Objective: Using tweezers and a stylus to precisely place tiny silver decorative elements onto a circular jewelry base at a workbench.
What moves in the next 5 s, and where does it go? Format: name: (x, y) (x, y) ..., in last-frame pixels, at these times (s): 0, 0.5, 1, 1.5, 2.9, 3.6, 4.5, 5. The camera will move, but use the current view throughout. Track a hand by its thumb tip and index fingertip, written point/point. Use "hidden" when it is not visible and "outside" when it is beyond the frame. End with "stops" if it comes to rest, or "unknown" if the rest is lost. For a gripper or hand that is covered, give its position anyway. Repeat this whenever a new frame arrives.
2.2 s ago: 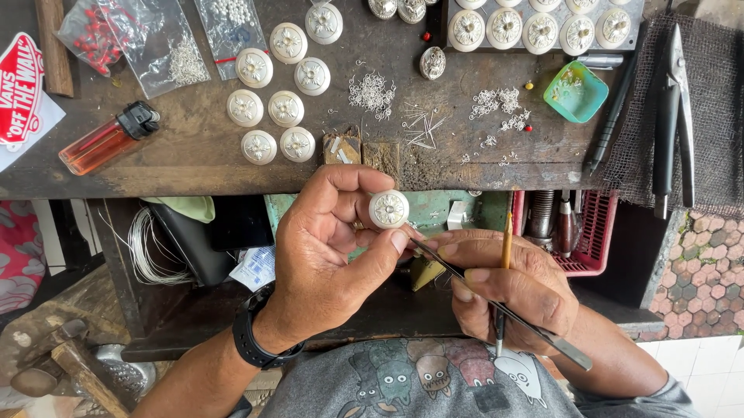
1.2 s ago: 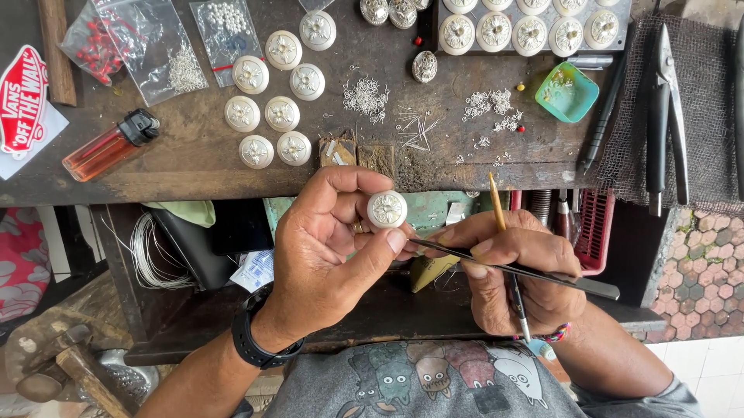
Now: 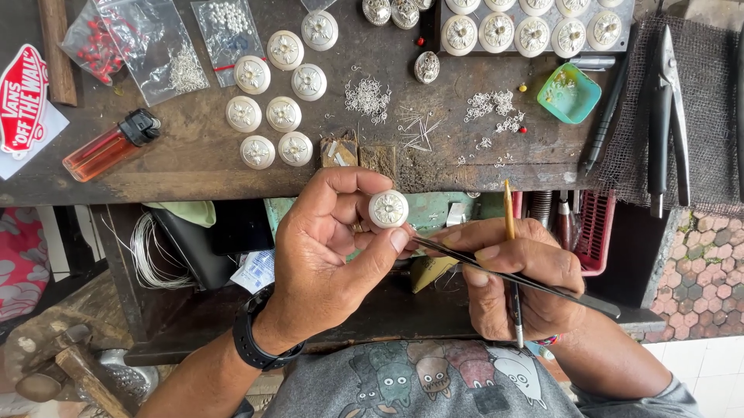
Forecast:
round ornate silver jewelry base: (388, 209) (389, 209) (389, 209) (396, 213) (398, 211) (409, 214) (422, 220) (419, 221)
long dark metal tweezers: (515, 276) (512, 275) (511, 274) (524, 267) (529, 233) (524, 202) (523, 200) (540, 245)
thin stylus brush with yellow and black handle: (514, 267) (509, 265) (507, 265) (515, 260) (527, 243) (536, 225) (534, 225) (536, 246)
left hand: (402, 232)/(384, 191) (401, 234)/(386, 190) (402, 233)/(386, 192) (406, 238)/(390, 193) (412, 236)/(393, 191) (422, 238)/(407, 193) (423, 247)/(424, 192) (420, 248)/(422, 197)
right hand: (478, 264)/(483, 263) (474, 263)/(478, 264) (478, 264)/(485, 258) (481, 258)/(497, 252) (491, 240)/(505, 226) (503, 218)/(505, 208) (498, 215)/(504, 205) (499, 244)/(512, 247)

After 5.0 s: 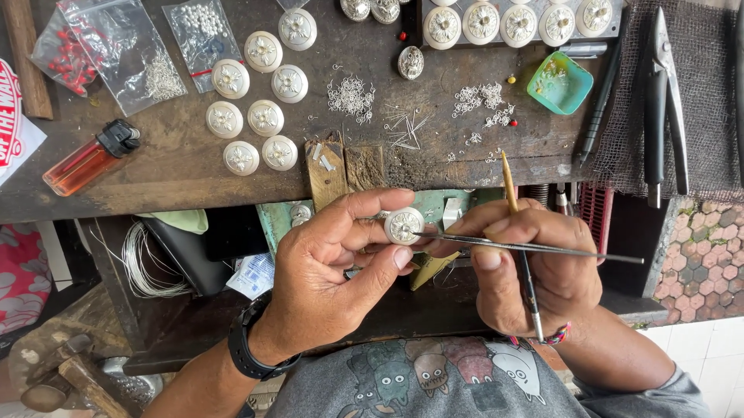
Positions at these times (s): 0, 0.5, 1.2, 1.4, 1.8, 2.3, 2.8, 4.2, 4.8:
round ornate silver jewelry base: (403, 225) (404, 225) (402, 225) (402, 224) (403, 224) (403, 224) (404, 220) (409, 208) (406, 203)
long dark metal tweezers: (527, 247) (522, 252) (522, 253) (522, 253) (522, 253) (520, 252) (596, 245) (573, 129) (532, 127)
thin stylus brush with yellow and black handle: (522, 248) (517, 251) (516, 251) (516, 250) (516, 251) (513, 252) (585, 245) (580, 129) (537, 126)
left hand: (405, 253)/(406, 200) (405, 252)/(406, 197) (404, 250)/(404, 200) (404, 250)/(404, 200) (403, 249)/(404, 200) (403, 250)/(403, 198) (410, 247)/(409, 194) (417, 229)/(412, 186) (412, 222)/(411, 181)
right hand: (484, 249)/(498, 250) (476, 249)/(480, 260) (474, 249)/(474, 263) (475, 250)/(474, 263) (474, 251)/(475, 265) (476, 253)/(475, 262) (549, 239)/(570, 229) (542, 119)/(557, 111) (495, 127)/(556, 146)

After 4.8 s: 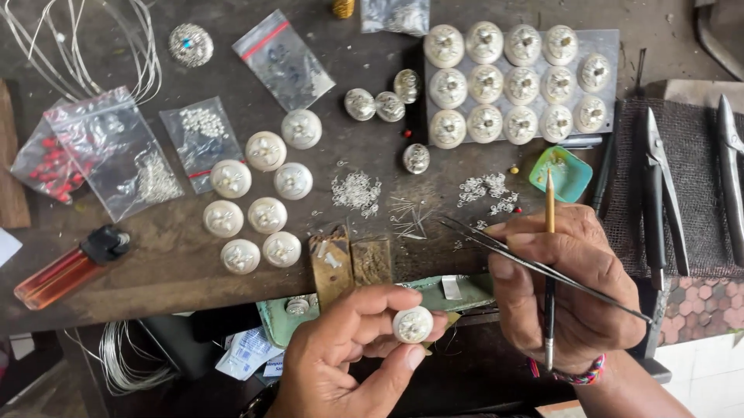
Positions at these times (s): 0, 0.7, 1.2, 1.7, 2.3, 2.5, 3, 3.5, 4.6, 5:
long dark metal tweezers: (544, 269) (455, 257) (446, 248) (477, 257) (455, 246) (451, 249) (466, 258) (465, 252) (470, 264) (453, 253)
thin stylus brush with yellow and black handle: (550, 269) (461, 261) (455, 258) (484, 262) (466, 259) (461, 261) (477, 265) (474, 262) (479, 268) (464, 262)
right hand: (504, 259)/(573, 298) (420, 246)/(431, 236) (414, 240)/(421, 229) (443, 246)/(451, 244) (426, 237)/(430, 223) (421, 240)/(424, 230) (435, 245)/(449, 240) (437, 242)/(443, 237) (439, 253)/(457, 245) (428, 240)/(431, 236)

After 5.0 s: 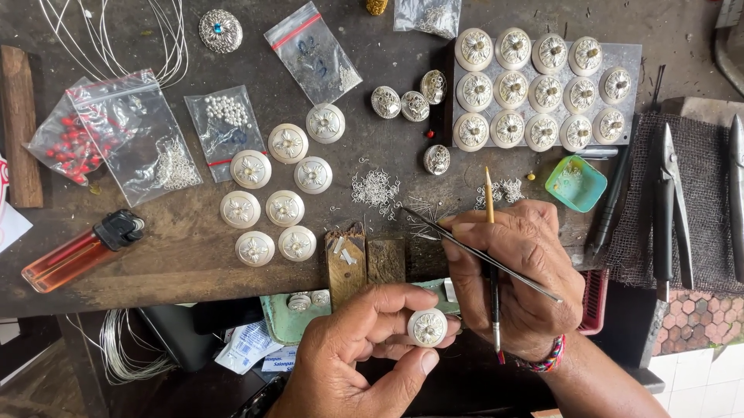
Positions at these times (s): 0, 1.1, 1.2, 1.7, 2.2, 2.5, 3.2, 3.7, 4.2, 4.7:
round ornate silver jewelry base: (427, 326) (428, 328) (427, 329) (402, 342) (409, 342) (417, 343) (420, 345) (420, 337) (434, 344) (435, 345)
long dark metal tweezers: (482, 254) (477, 263) (486, 265) outside outside outside outside outside outside outside
thin stylus brush with yellow and black handle: (493, 264) (491, 270) (498, 273) (586, 404) outside outside (554, 411) (547, 408) (552, 405) (547, 417)
left hand: (432, 352)/(430, 301) (435, 357)/(433, 304) (433, 356)/(432, 304) (416, 383)/(406, 314) (419, 380)/(413, 315) (428, 376)/(420, 314) (437, 377)/(417, 321) (436, 367)/(413, 312) (442, 374)/(437, 315) (441, 376)/(438, 317)
right hand: (457, 240)/(460, 237) (450, 246)/(461, 244) (455, 250)/(467, 246) (539, 402)/(547, 397) outside outside (519, 414)/(525, 392) (513, 407)/(519, 391) (515, 408)/(525, 398) (511, 414)/(517, 407)

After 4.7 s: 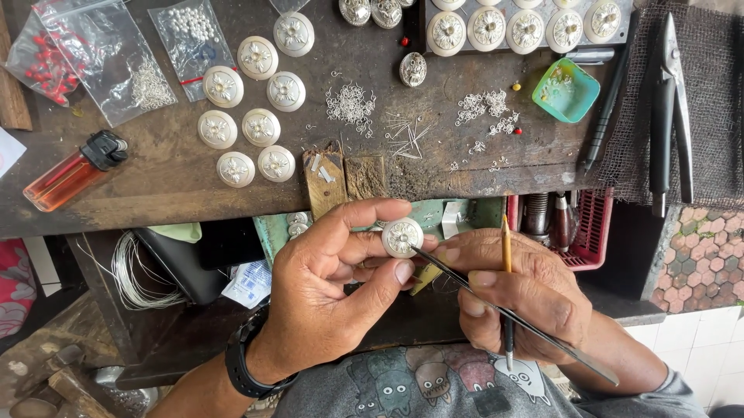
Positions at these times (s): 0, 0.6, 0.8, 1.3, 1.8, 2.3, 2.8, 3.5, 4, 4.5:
long dark metal tweezers: (514, 315) (517, 314) (515, 315) (516, 312) (516, 314) (511, 311) (517, 307) (520, 309) (521, 310) (532, 303)
right hand: (474, 296)/(478, 287) (476, 300)/(480, 288) (473, 302)/(477, 290) (472, 300)/(476, 284) (471, 297)/(479, 282) (470, 298)/(474, 281) (473, 292)/(480, 278) (471, 298)/(483, 280) (473, 298)/(485, 284) (484, 291)/(492, 274)

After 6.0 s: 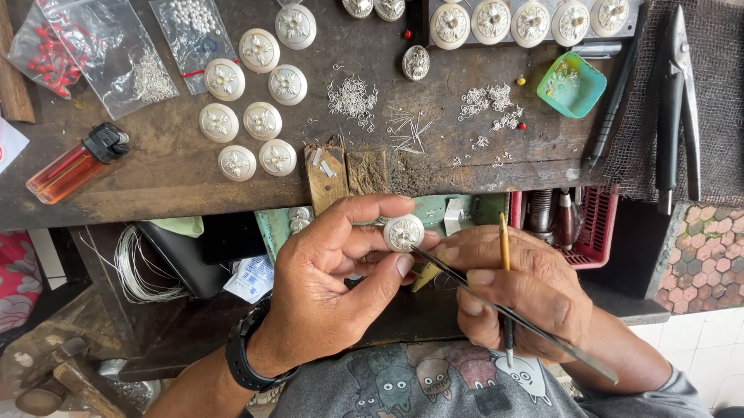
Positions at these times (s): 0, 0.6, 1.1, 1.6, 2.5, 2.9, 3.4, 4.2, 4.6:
round ornate silver jewelry base: (403, 232) (404, 232) (403, 231) (403, 232) (403, 233) (384, 221) (372, 219) stops
long dark metal tweezers: (514, 315) (506, 313) (508, 311) (516, 314) (517, 308) (525, 316) (507, 325) (489, 324) (489, 323)
thin stylus brush with yellow and black handle: (507, 293) (501, 291) (501, 289) (507, 291) (507, 288) (518, 291) (501, 300) (486, 301) (486, 300)
left hand: (407, 261)/(409, 206) (406, 260)/(408, 206) (407, 259)/(410, 205) (407, 261)/(408, 205) (410, 261)/(406, 210) (400, 249)/(381, 199) (389, 246)/(365, 195) stops
right hand: (467, 299)/(474, 283) (467, 300)/(467, 283) (466, 301)/(469, 284) (471, 296)/(478, 284) (473, 294)/(481, 275) (485, 300)/(489, 279) (462, 311)/(470, 293) (451, 312)/(456, 290) (451, 313)/(456, 291)

